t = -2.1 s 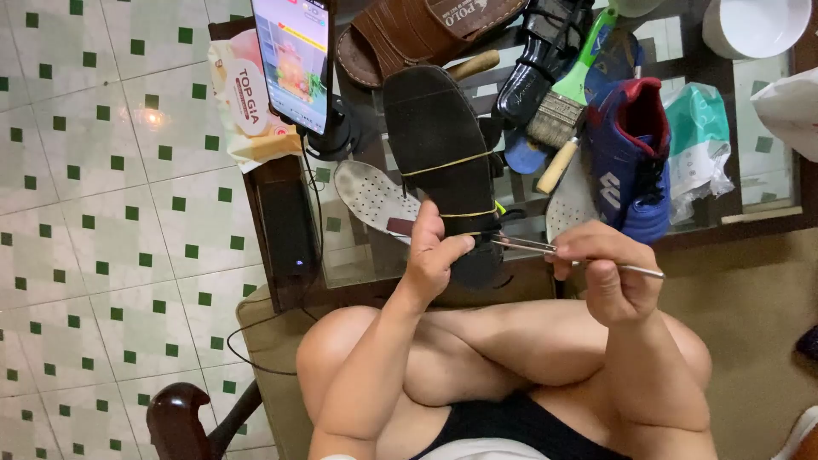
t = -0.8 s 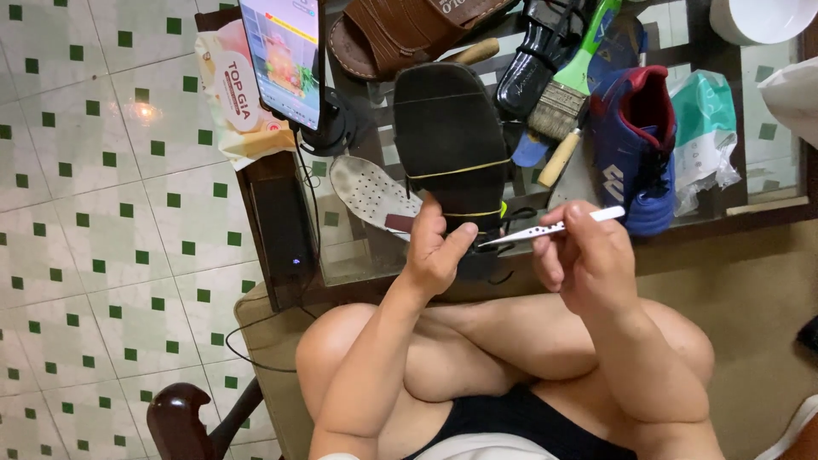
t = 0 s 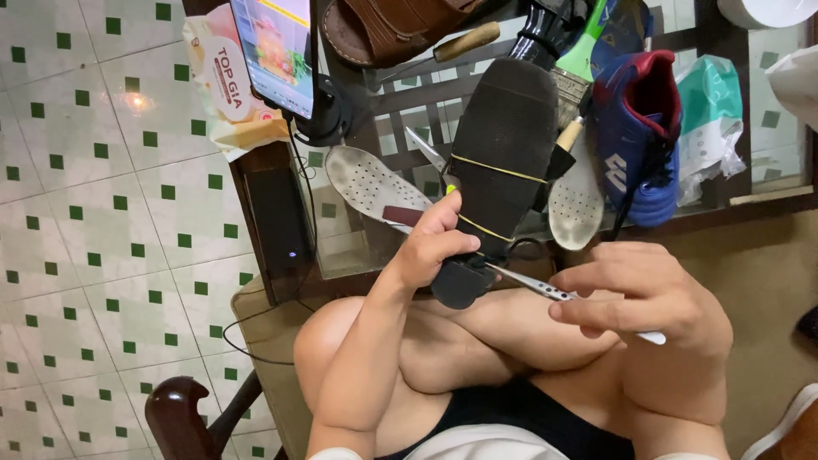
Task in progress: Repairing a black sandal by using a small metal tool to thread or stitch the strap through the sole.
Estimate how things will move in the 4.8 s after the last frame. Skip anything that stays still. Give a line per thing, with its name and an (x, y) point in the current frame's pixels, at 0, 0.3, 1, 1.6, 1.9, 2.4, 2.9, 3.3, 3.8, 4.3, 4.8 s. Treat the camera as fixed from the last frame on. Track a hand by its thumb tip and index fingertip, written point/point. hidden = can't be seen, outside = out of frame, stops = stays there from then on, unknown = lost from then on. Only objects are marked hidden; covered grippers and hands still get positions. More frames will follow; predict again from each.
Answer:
black sandal with rubber bands: (498, 176) (503, 178) (493, 173) (486, 171) (472, 166) (444, 160) (448, 163) (468, 174) (458, 171) (452, 168) (458, 171)
metal tweezers: (573, 302) (561, 304) (572, 298) (569, 272) (579, 246) (600, 282) (561, 282) (558, 258) (538, 279) (566, 305) (567, 284)
left hand: (471, 244)/(493, 209) (472, 247)/(500, 202) (468, 244)/(487, 213) (469, 242)/(489, 197) (469, 235)/(477, 206) (457, 230)/(461, 176) (458, 235)/(464, 181) (475, 242)/(483, 197) (477, 241)/(483, 202) (461, 241)/(467, 183) (465, 243)/(471, 187)
right hand: (569, 320)/(558, 311) (559, 319)/(543, 313) (571, 318)/(557, 301) (574, 272)/(559, 274) (596, 233)/(574, 241) (623, 307)/(594, 292) (570, 304)/(549, 283) (584, 253)/(548, 259) (569, 270)/(534, 278) (575, 334)/(556, 311) (582, 288)/(558, 284)

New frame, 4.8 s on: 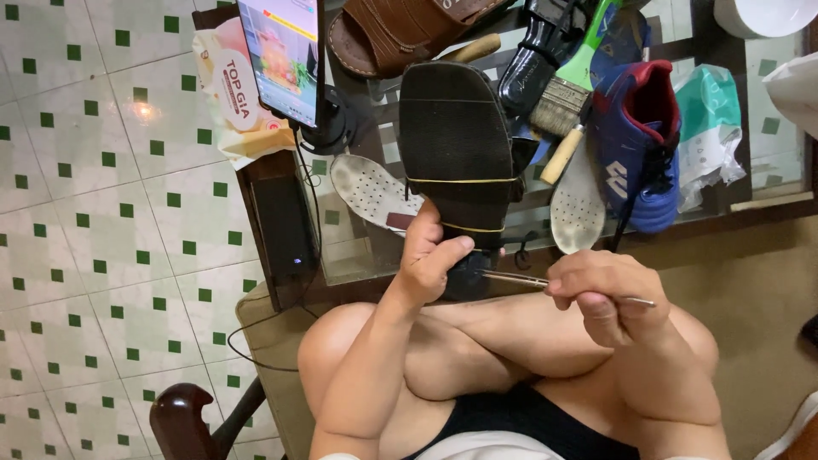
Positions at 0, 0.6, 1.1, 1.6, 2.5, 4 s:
black sandal with rubber bands: (458, 176) (438, 169) (444, 169) (452, 172) (454, 175) (438, 170)
metal tweezers: (565, 287) (573, 333) (569, 306) (566, 298) (549, 301) (579, 398)
left hand: (465, 247)/(471, 192) (458, 233)/(456, 181) (458, 241)/(463, 183) (462, 245)/(467, 185) (476, 247)/(478, 194) (457, 235)/(459, 187)
right hand: (580, 291)/(557, 287) (591, 364)/(563, 342) (592, 341)/(560, 312) (582, 304)/(562, 299) (540, 323)/(530, 303) (542, 395)/(536, 378)

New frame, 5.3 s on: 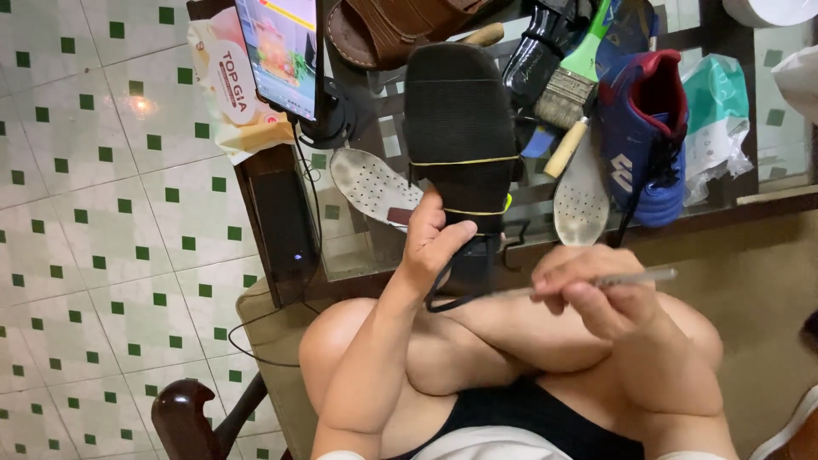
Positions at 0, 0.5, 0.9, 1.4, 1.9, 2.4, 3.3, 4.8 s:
black sandal with rubber bands: (464, 164) (431, 157) (426, 154) (462, 172) (491, 177) (465, 167) (436, 158) (467, 168)
metal tweezers: (575, 286) (562, 442) (569, 366) (577, 290) (574, 254) (571, 276) (569, 424) hidden
left hand: (484, 231)/(485, 197) (454, 217)/(451, 179) (448, 220)/(448, 169) (463, 244)/(474, 192) (482, 245)/(494, 212) (481, 235)/(487, 199) (456, 217)/(453, 177) (474, 221)/(479, 192)
right hand: (573, 287)/(538, 290) (548, 449)/(527, 454) (668, 367)/(668, 372) (550, 305)/(540, 280) (569, 256)/(538, 261) (573, 277)/(540, 285) (560, 435)/(546, 447) (547, 291)/(521, 284)

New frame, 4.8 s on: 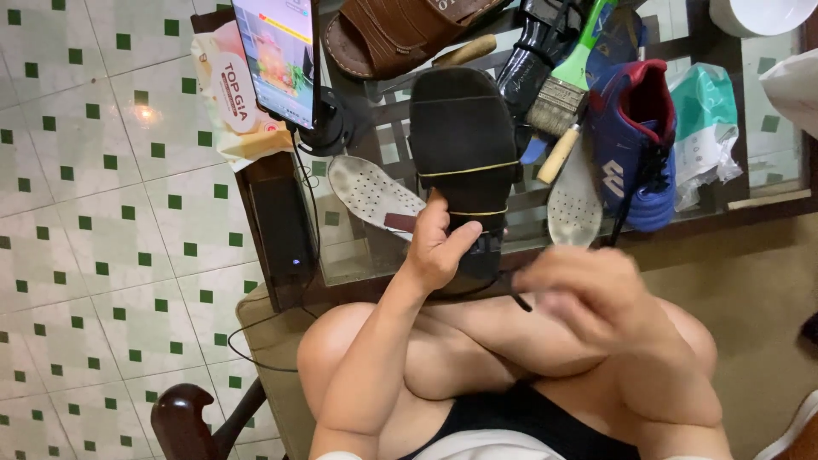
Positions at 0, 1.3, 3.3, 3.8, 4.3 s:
black sandal with rubber bands: (465, 174) (480, 155) (528, 175) (529, 170) (528, 167)
left hand: (472, 226)/(477, 198) (493, 204)/(487, 205) (539, 210)/(541, 173) (539, 206)/(543, 175) (538, 206)/(543, 180)
right hand: (542, 293)/(517, 287) (530, 218)/(531, 221) unknown

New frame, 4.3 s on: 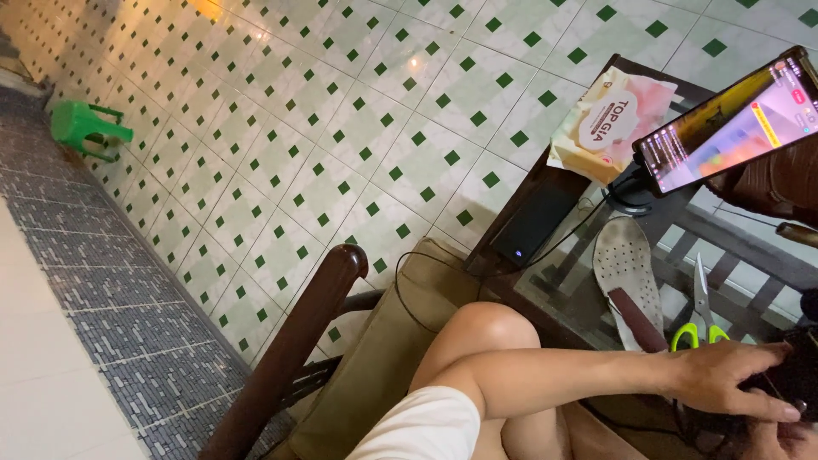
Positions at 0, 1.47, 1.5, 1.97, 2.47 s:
black sandal with rubber bands: (792, 373) (804, 362) (806, 363) outside outside
metal tweezers: hidden (783, 404) (782, 404) (761, 400) (768, 399)
left hand: (779, 410)/(788, 393) (768, 407)/(773, 386) (768, 407)/(773, 388) (758, 402)/(755, 378) (768, 406)/(762, 385)

